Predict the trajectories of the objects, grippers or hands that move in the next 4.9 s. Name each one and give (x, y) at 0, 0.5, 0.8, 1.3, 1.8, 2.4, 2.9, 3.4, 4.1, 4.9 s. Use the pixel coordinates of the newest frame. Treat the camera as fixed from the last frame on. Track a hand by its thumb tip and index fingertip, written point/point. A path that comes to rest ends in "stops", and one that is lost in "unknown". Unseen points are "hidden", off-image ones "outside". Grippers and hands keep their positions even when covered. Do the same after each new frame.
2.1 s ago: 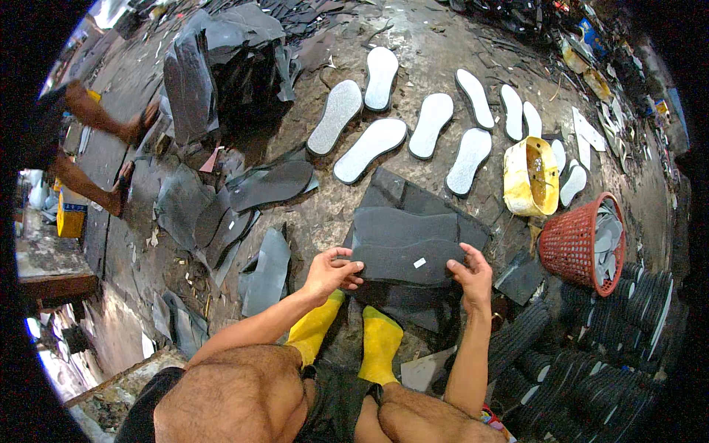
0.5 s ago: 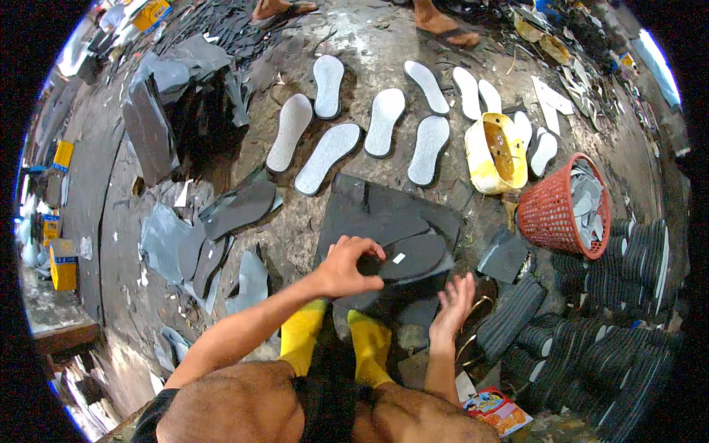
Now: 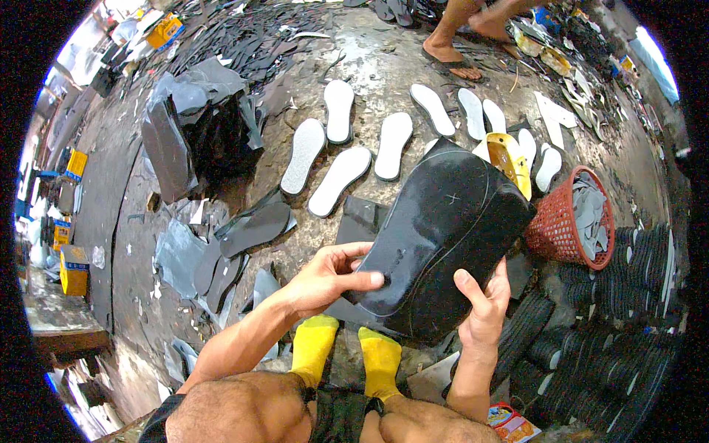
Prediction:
black rubber sheet with two soles stuck on: (441, 241) (409, 273) (396, 294) (399, 298) (395, 268) (390, 268) (396, 292) (254, 99) (194, 97) (194, 97)
narrow grey rubber sheet: (264, 290) (264, 290) (264, 290) (264, 290) (264, 290) (264, 290) (264, 290) (264, 290) (278, 313) (366, 249)
wide grey rubber sheet: hidden hidden hidden hidden hidden hidden hidden hidden (287, 303) (263, 326)
left hand: (378, 271)/(390, 254) (380, 315)/(394, 273) (372, 327)/(383, 290) (367, 325)/(380, 291) (338, 309)/(336, 298) (340, 305)/(341, 282) (356, 290)/(355, 293) (175, 164)/(191, 158) (261, 310)/(258, 302) (321, 309)/(331, 249)
right hand: (458, 273)/(486, 236) (460, 261)/(504, 218) (442, 265)/(456, 260) (442, 252)/(459, 253) (359, 249)/(364, 225) (412, 285)/(429, 260) (455, 294)/(450, 291) (509, 219)/(500, 201) (286, 321)/(276, 318) (397, 256)/(393, 232)

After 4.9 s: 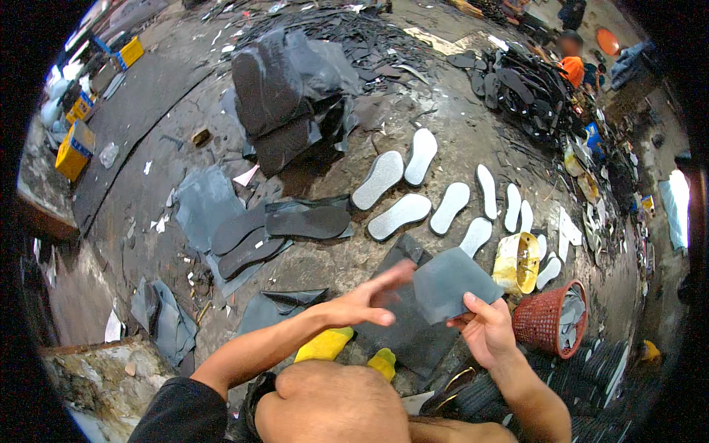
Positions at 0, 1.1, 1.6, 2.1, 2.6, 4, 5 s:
narrow grey rubber sheet: (454, 286) (421, 320) (406, 319) stops
shoe sole, white on one side and black on the other: (377, 181) (377, 181) (377, 181) (380, 177) (378, 182) (442, 307) (431, 316)
white-faced shoe sole: hidden hidden hidden (383, 180) (376, 193) (375, 172) (375, 172)
left hand: (388, 318)/(402, 273) (369, 340)/(373, 320) (365, 287)/(373, 266) (369, 199)/(361, 186) (361, 196)/(359, 187) (391, 296)/(393, 289) (362, 309)/(375, 284)
right hand: (469, 297)/(465, 280) (378, 298)/(379, 294) (402, 281)/(402, 276) (377, 198)/(379, 195) (366, 205)/(374, 202) (499, 315)/(497, 310) (473, 334)/(473, 329)

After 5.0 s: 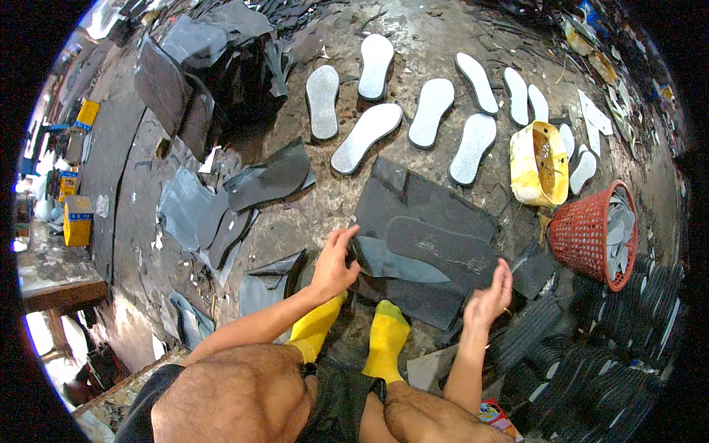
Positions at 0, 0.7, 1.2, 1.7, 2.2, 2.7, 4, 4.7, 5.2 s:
narrow grey rubber sheet: (401, 264) (420, 271) (417, 265) (414, 255) (414, 255) (421, 261) (442, 196) (407, 222) (406, 280)
shoe sole, white on one side and black on the other: (443, 250) (449, 253) (478, 248) (424, 265) (416, 267) (422, 266) (438, 201) (405, 227) (410, 262)
left hand: (354, 261)/(359, 229) (365, 292)/(376, 276) (361, 294)/(370, 275) (369, 266)/(367, 261) (364, 262)/(362, 255) (398, 284)/(411, 268) (416, 261)/(421, 230) (400, 264)/(407, 219) (394, 301)/(410, 256)
right hand: (500, 267)/(499, 259) (505, 257)/(503, 249) (530, 259)/(527, 251) (484, 255)/(480, 249) (466, 262)/(470, 255) (456, 270)/(469, 259) (447, 262)/(467, 239) (436, 278)/(468, 252) (465, 248)/(477, 237)

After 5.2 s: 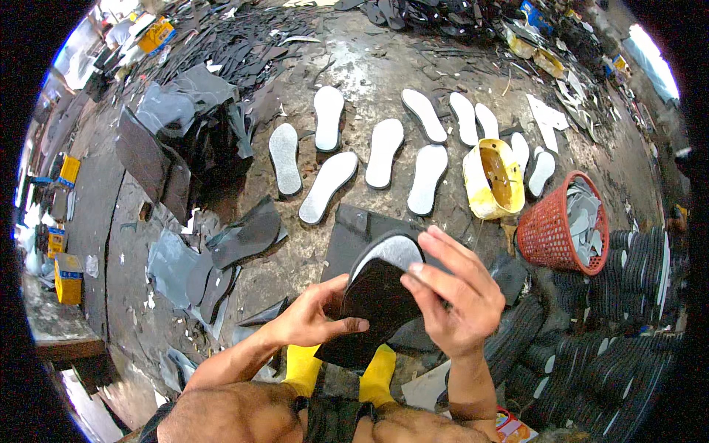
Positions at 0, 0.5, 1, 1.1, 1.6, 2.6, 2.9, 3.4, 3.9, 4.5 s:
narrow grey rubber sheet: (374, 310) (380, 292) (378, 307) (378, 307) (365, 300) (193, 133) (137, 134) stops
wide grey rubber sheet: (260, 319) (260, 319) (260, 319) (260, 319) (260, 319) (260, 319) (260, 319) (273, 309) (295, 280) (347, 315)
shoe sole, white on one side and black on the other: (377, 293) (383, 292) (378, 307) (378, 307) (365, 300) (196, 131) (142, 137) stops
left hand: (366, 329)/(374, 288) (367, 329)/(372, 295) (329, 329)/(330, 308) (322, 323)/(327, 295) (328, 307)/(328, 281) (154, 203)/(167, 193) (230, 289)/(221, 273) (253, 318)/(253, 304) (295, 291)/(276, 254) (314, 291)/(327, 257)
right hand: (411, 273)/(417, 262) (393, 229)/(397, 216) (321, 281)/(327, 256) (312, 295)/(322, 264) (410, 293)/(429, 271) (433, 259)/(445, 233) (426, 282)/(433, 262) (276, 317)/(286, 280) (306, 269)/(304, 249) (372, 286)/(370, 246)

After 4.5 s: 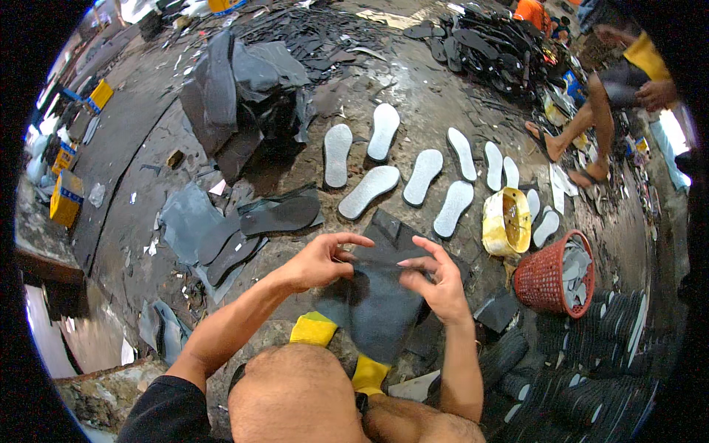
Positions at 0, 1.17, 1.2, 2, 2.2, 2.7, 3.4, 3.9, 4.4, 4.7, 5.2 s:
wide grey rubber sheet: (374, 301) (418, 280) (419, 275) (427, 272) (423, 261) (406, 273) (403, 278) stops
shoe sole, white on one side and black on the other: (382, 132) (382, 132) (382, 132) (382, 132) (382, 132) (382, 132) (382, 132) (392, 126) (448, 129) (433, 168) (437, 268)
left hand: (351, 273)/(369, 247) (383, 302)/(393, 279) (383, 303)/(395, 279) (344, 251)/(346, 244) (364, 258)/(375, 270) (360, 281)/(357, 275) (337, 203)/(335, 197) (380, 149)/(366, 151) (382, 163)/(380, 158) (390, 183)/(388, 173) (398, 242)/(404, 238)
right hand: (406, 278)/(412, 245) (461, 295)/(461, 292) (469, 291)/(470, 289) (462, 270)/(461, 262) (426, 299)/(440, 298) (420, 311)/(425, 319) (362, 151)/(388, 138) (392, 151)/(399, 146) (434, 148)/(428, 133) (473, 185)/(474, 169) (490, 283)/(474, 271)

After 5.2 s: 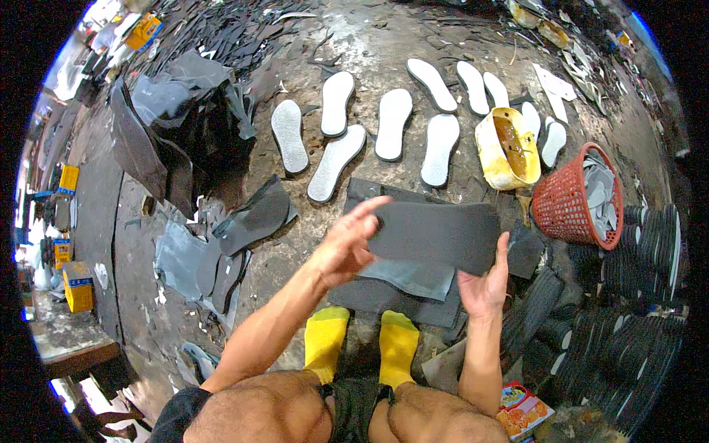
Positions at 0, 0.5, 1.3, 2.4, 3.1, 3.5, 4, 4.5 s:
wide grey rubber sheet: (408, 268) (408, 268) (408, 268) (440, 242) (415, 276) (421, 281) (388, 257) (388, 229)
shoe sole, white on one side and black on the other: (432, 235) (404, 269) (408, 273) (429, 230) (415, 264) (417, 273) (386, 259) (391, 244)
left hand: (373, 221)/(383, 210) (353, 256)/(349, 247) (387, 283)/(396, 270) (398, 253)/(414, 234) (403, 300)/(414, 256) (396, 314)/(412, 276) (401, 292)/(398, 285) (360, 309)/(355, 270)
right hand: (504, 235)/(480, 224) (445, 283)/(452, 268) (440, 282)/(448, 268) (467, 259)/(469, 249) (463, 243)/(477, 229) (475, 242)/(486, 236) (387, 176)/(394, 140) (358, 259)/(360, 225)

